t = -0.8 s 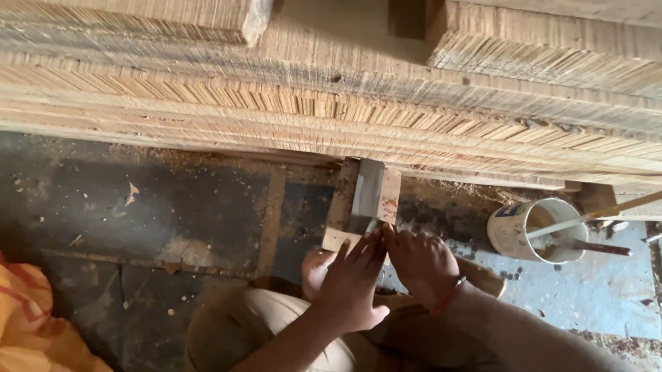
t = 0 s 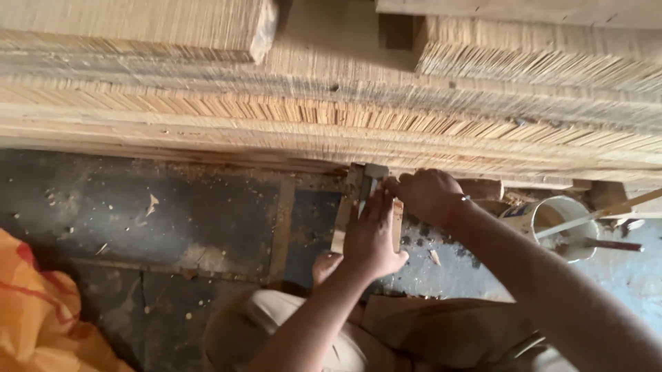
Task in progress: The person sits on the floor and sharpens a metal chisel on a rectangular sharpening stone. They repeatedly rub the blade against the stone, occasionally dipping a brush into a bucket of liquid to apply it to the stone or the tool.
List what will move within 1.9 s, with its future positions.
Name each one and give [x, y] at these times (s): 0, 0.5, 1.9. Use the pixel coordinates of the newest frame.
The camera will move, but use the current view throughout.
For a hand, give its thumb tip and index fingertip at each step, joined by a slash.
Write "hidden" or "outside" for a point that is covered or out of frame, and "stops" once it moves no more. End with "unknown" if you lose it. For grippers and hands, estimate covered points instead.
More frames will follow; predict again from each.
metal chisel with wooden handle: [437, 185] [440, 206] [428, 230]
left hand: [404, 258]/[386, 186] [399, 263]/[387, 196] [380, 279]/[390, 205]
right hand: [402, 197]/[391, 186] [404, 209]/[398, 190] [378, 219]/[383, 214]

